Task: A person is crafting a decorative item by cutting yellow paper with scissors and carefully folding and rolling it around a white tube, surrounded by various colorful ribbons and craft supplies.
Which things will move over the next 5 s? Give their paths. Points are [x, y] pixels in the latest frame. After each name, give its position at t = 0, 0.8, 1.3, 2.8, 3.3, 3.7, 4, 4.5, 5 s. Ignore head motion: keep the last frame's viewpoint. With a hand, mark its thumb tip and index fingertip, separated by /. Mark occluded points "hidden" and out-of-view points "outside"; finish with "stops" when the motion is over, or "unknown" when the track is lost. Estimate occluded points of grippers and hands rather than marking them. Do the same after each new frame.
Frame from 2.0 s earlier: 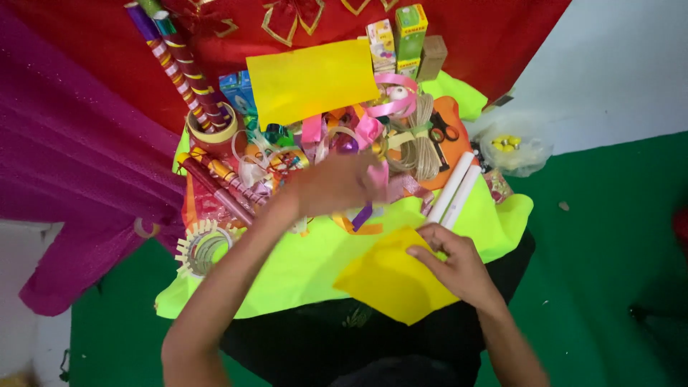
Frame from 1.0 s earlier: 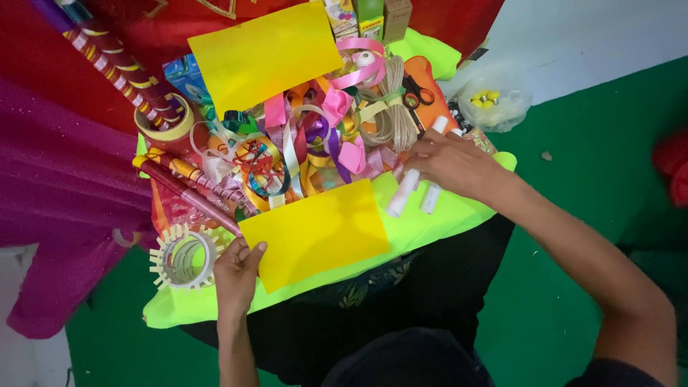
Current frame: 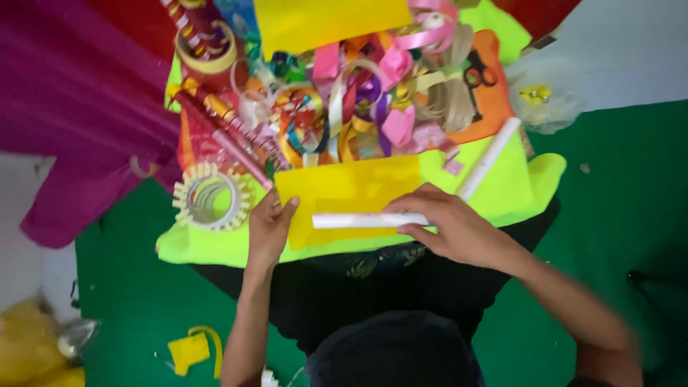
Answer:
white tube: [371, 220] [355, 223] [354, 223] [355, 216] stops
left hand: [295, 197]/[295, 191] [352, 239]/[351, 218] [355, 230]/[355, 218] [354, 223]/[357, 214] [352, 222]/[356, 214] [351, 221]/[356, 214] [349, 220]/[355, 218] [353, 218]/[360, 214] [361, 240]/[364, 231]
right hand: [404, 229]/[387, 213] [362, 225]/[355, 215] [363, 225]/[354, 218] [407, 217]/[401, 214] [404, 217]/[399, 211] [366, 226]/[364, 215] [362, 218]/[365, 212] stops

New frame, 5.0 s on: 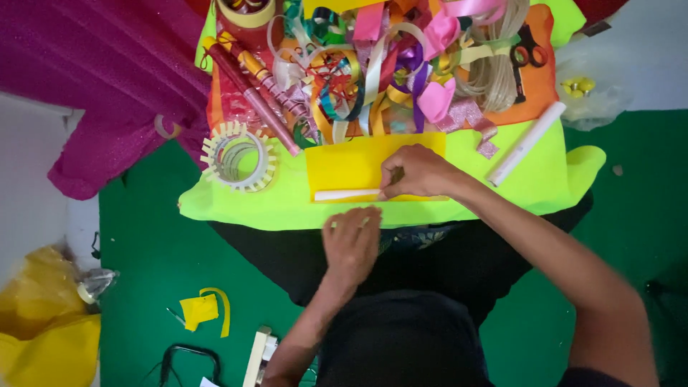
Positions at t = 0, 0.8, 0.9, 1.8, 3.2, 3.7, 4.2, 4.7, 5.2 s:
left hand: [379, 220]/[383, 210] [371, 189]/[374, 185] [370, 188]/[374, 185] [369, 189]/[372, 190] [366, 189]/[366, 194] [371, 194]/[374, 194] stops
right hand: [385, 196]/[387, 191] [382, 195]/[386, 190] [381, 195]/[385, 191] [376, 188]/[381, 182] [245, 128]/[240, 126] [385, 194]/[381, 189] stops

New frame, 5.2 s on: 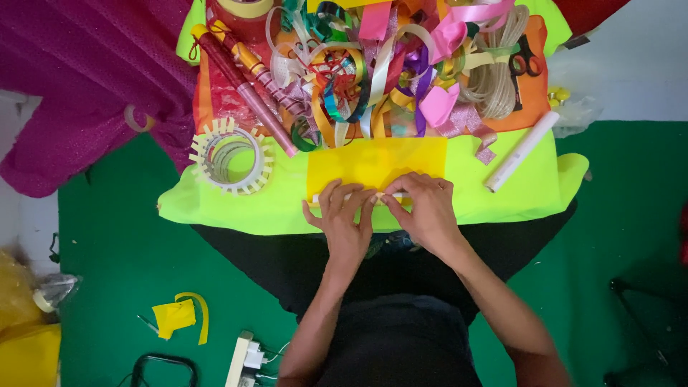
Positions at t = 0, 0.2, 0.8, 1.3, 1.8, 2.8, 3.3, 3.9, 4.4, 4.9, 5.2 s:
right hand: [385, 199]/[385, 194] [386, 199]/[388, 197] [386, 196]/[388, 198] [384, 197]/[388, 193] [384, 192]/[383, 190] [400, 210]/[383, 204] [385, 212]/[377, 196] [384, 209]/[382, 199] stops

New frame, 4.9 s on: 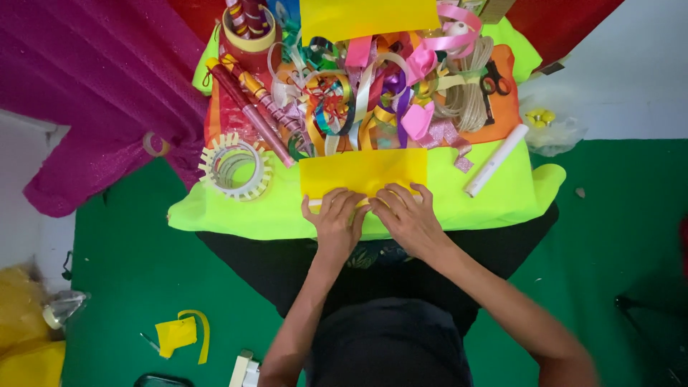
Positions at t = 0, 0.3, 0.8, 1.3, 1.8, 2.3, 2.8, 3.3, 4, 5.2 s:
left hand: [370, 202]/[365, 193] [371, 204]/[365, 195] [371, 204]/[365, 197] [370, 203]/[364, 195] [370, 204]/[365, 195] [369, 206]/[368, 196] [371, 204]/[369, 196] [371, 210]/[364, 198] [409, 202]/[408, 199] [407, 195]/[404, 205]
right hand: [374, 209]/[371, 201] [372, 206]/[371, 197] [376, 211]/[376, 202] [376, 207]/[371, 199] [373, 208]/[369, 196] [374, 208]/[372, 197] [379, 209]/[378, 199] [410, 215]/[406, 197] [415, 209]/[414, 202] [419, 203]/[418, 205]

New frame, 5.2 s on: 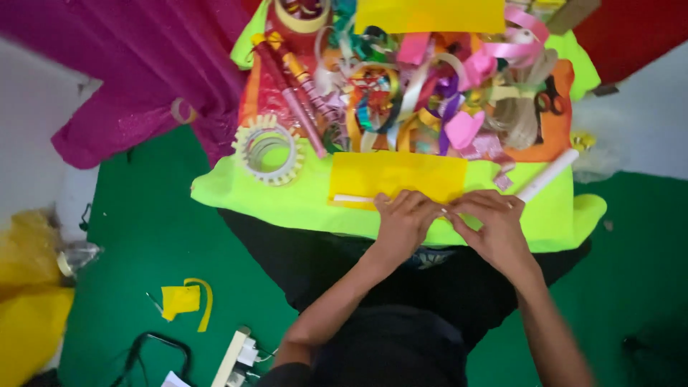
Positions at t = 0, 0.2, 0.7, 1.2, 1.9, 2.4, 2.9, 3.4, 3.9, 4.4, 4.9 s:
tape roll with cut tape tabs: [269, 151] [269, 151] [269, 151] [264, 149] [256, 140] [257, 150] [249, 130] [262, 156] stops
left hand: [443, 205]/[437, 214] [439, 205]/[433, 209] [427, 204]/[422, 195] [427, 207]/[424, 196] [428, 216]/[428, 205] [430, 221]/[431, 208] [431, 217]/[432, 208] [439, 211]/[424, 217] [428, 217]/[437, 204] [439, 210]/[439, 210] [441, 208]/[440, 210]
right hand: [451, 213]/[449, 215] [443, 186]/[439, 184] [279, 117]/[278, 116] [274, 121]/[276, 119] [267, 136]/[261, 131] [263, 172]/[259, 170] [262, 160]/[263, 164] [270, 177]/[272, 181] [318, 195]/[320, 196] [457, 223]/[454, 219] [450, 214]/[449, 209]

